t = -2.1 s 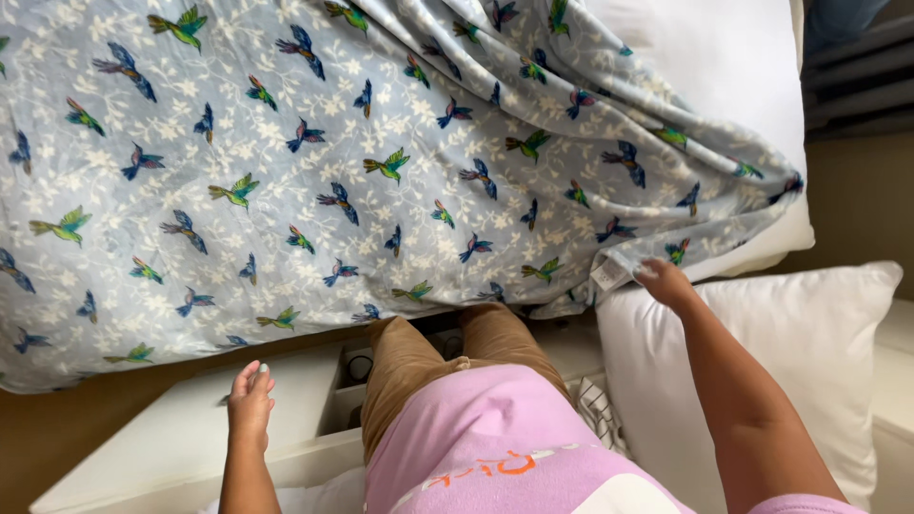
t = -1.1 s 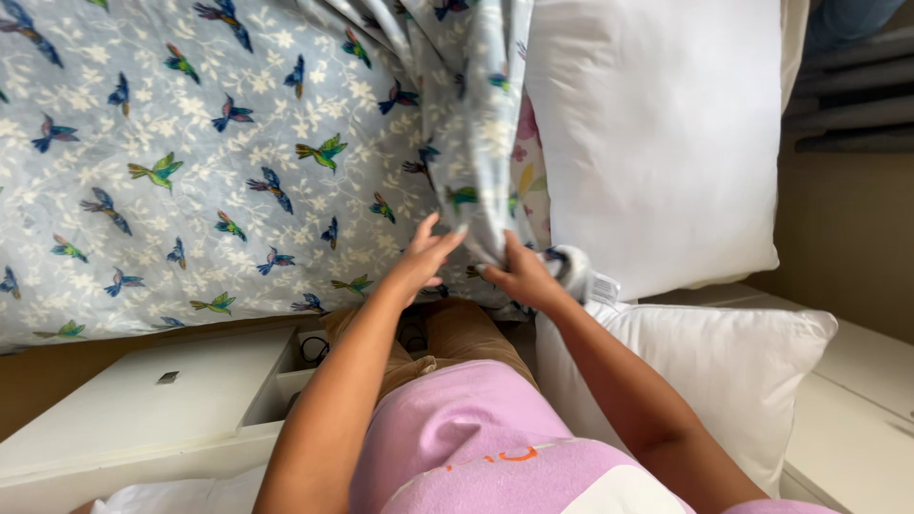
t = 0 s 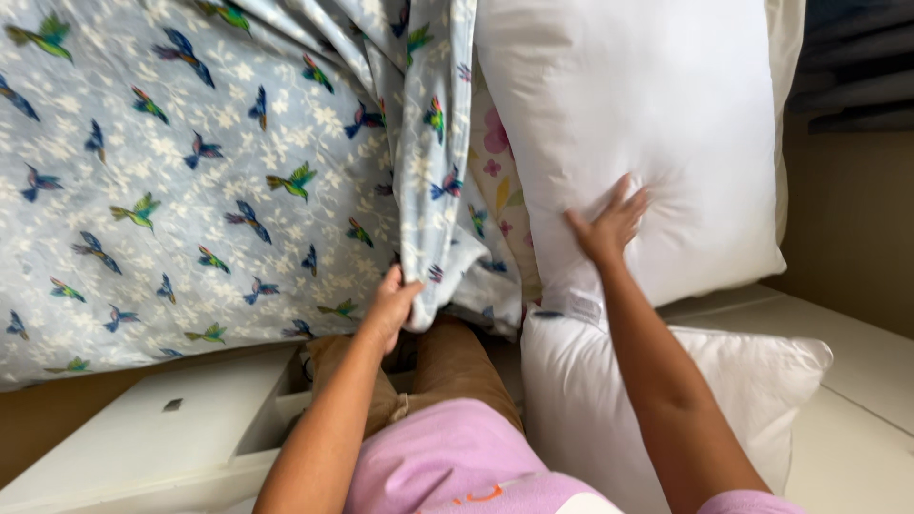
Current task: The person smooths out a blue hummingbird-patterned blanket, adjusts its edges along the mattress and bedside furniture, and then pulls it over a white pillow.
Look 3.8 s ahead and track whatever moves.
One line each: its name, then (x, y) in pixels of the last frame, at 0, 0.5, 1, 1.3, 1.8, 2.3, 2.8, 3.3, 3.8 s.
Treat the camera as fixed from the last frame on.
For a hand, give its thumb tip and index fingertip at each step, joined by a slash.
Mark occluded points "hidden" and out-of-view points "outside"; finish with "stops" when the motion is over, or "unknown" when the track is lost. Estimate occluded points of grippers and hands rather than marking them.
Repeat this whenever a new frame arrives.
blue hummingbird-patterned blanket: (250, 178) (214, 147) (249, 136) (259, 137) (201, 147) (180, 181) (180, 159) stops
white pillow: (636, 143) (667, 107) (746, 126) (670, 199) stops
left hand: (422, 281)/(416, 263) (442, 312)/(450, 290) (448, 323)/(449, 288) (442, 340)/(448, 305) (212, 359)/(213, 346) (207, 382)/(208, 369) (218, 386)/(217, 371) (202, 417)/(201, 404) (201, 405)/(201, 389)
right hand: (568, 214)/(628, 177) (726, 181)/(746, 174) (815, 191)/(851, 174) (525, 266)/(546, 253) (454, 294)/(463, 292) (651, 276)/(685, 284) (373, 374)/(380, 360) (371, 381)/(377, 366) (385, 392)/(390, 377)

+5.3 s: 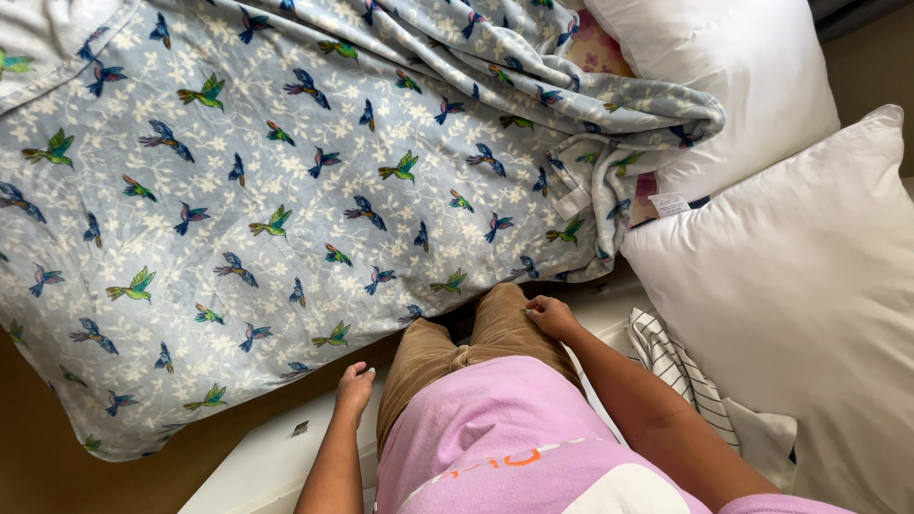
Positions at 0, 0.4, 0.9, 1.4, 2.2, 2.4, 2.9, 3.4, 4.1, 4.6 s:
left hand: (375, 366)/(366, 360) (374, 363)/(364, 358) (385, 333)/(375, 329) (385, 365)/(381, 352) (79, 279)/outside (374, 348)/(326, 326) (317, 358)/(269, 342) (353, 349)/(313, 329) (369, 325)/(332, 309) (377, 318)/(358, 308)
right hand: (529, 312)/(526, 307) (529, 312)/(525, 307) (531, 298)/(527, 294) (524, 307)/(522, 302) (529, 304)/(527, 303) (529, 307)/(526, 305) (532, 307)/(529, 306) (536, 308)/(535, 308) (527, 303)/(527, 301) (529, 294)/(529, 293)

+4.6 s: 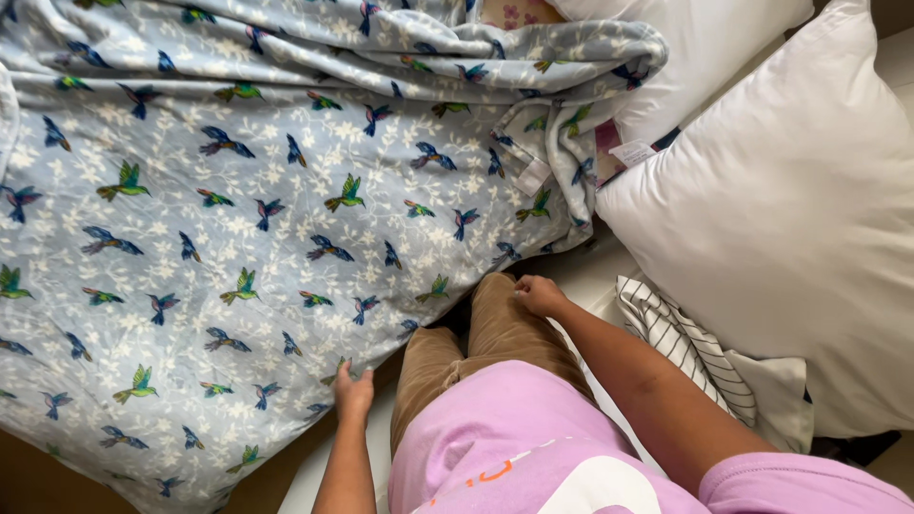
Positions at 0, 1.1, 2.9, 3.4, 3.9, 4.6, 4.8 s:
blue hummingbird-patterned blanket: (271, 200) (271, 200) (462, 91) (489, 97) (435, 109) stops
left hand: (368, 367)/(349, 359) (390, 381)/(395, 385) unknown
right hand: (514, 294)/(514, 290) (515, 290)/(515, 288) (603, 105)/(606, 96) (719, 83)/(715, 86) (556, 186)/(550, 172) (650, 213)/(651, 219) (602, 210)/(606, 203)

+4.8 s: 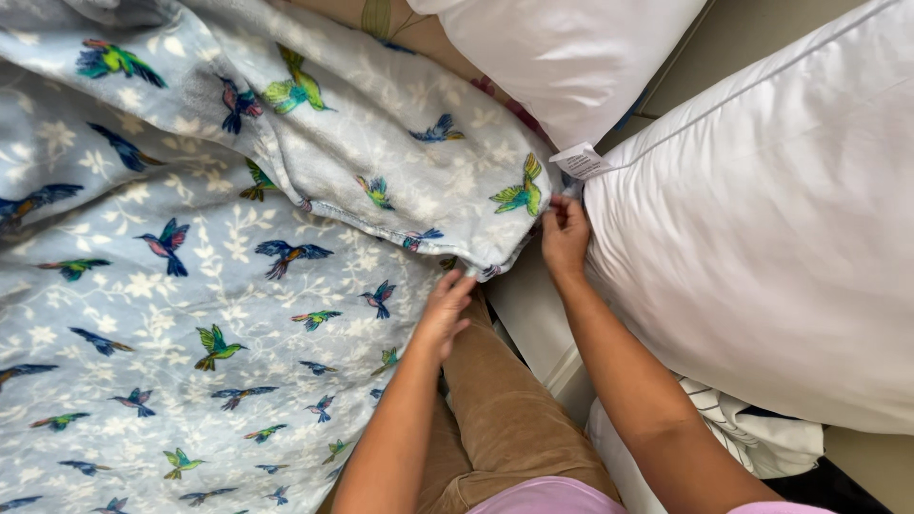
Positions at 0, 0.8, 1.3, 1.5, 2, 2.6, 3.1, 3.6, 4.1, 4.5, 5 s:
blue hummingbird-patterned blanket: (243, 236) (243, 245) (243, 253) (241, 257) (226, 265) (244, 245) (224, 258) (223, 285) (219, 336) (226, 332) (255, 325)
left hand: (477, 270)/(456, 269) (335, 306)/(331, 296) (344, 268)/(336, 255) (364, 298)/(357, 288) (318, 307)/(311, 298) (311, 166)/(269, 166) (246, 305)/(249, 307) (244, 276)/(238, 275) (193, 327)/(203, 315) (282, 429)/(285, 427) (292, 445)/(296, 436)
right hand: (553, 211)/(556, 199) (542, 228)/(550, 221) (556, 215)/(556, 211) (562, 207)/(559, 208) (539, 233)/(539, 228) (523, 273)/(537, 249) (543, 240)/(550, 233) (455, 282)/(461, 249) (466, 326)/(458, 315) (486, 297)/(492, 287) (459, 296)/(469, 288)

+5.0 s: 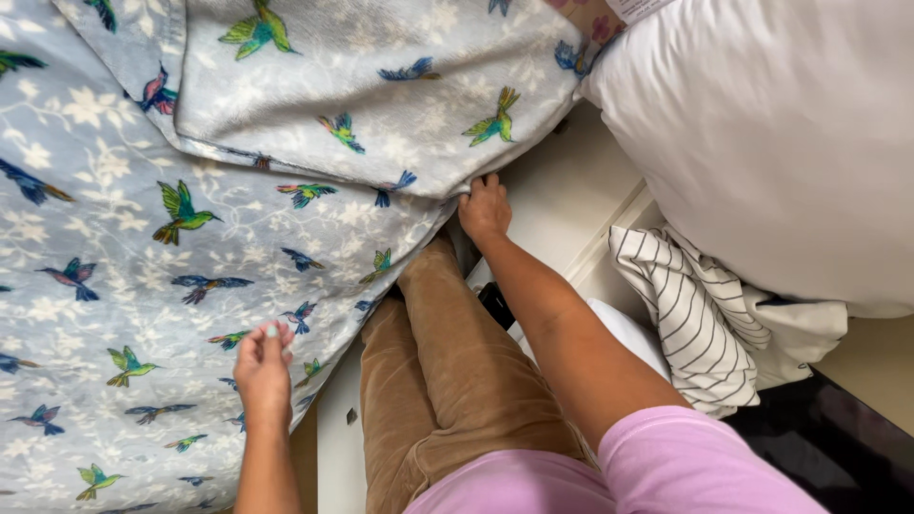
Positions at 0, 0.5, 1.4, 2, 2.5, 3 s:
blue hummingbird-patterned blanket: (228, 200) (194, 159) (157, 241) (122, 248) (100, 194) (188, 250)
left hand: (272, 332)/(276, 325) (314, 351)/(316, 347) (263, 369)/(263, 360) (248, 280)/(247, 272) (256, 134)/(226, 110) (186, 236)/(154, 207)
right hand: (465, 195)/(475, 190) (468, 263)/(474, 255) (423, 249)/(414, 214) (419, 275)/(414, 263) (418, 320)/(412, 291) (405, 255)/(402, 237)

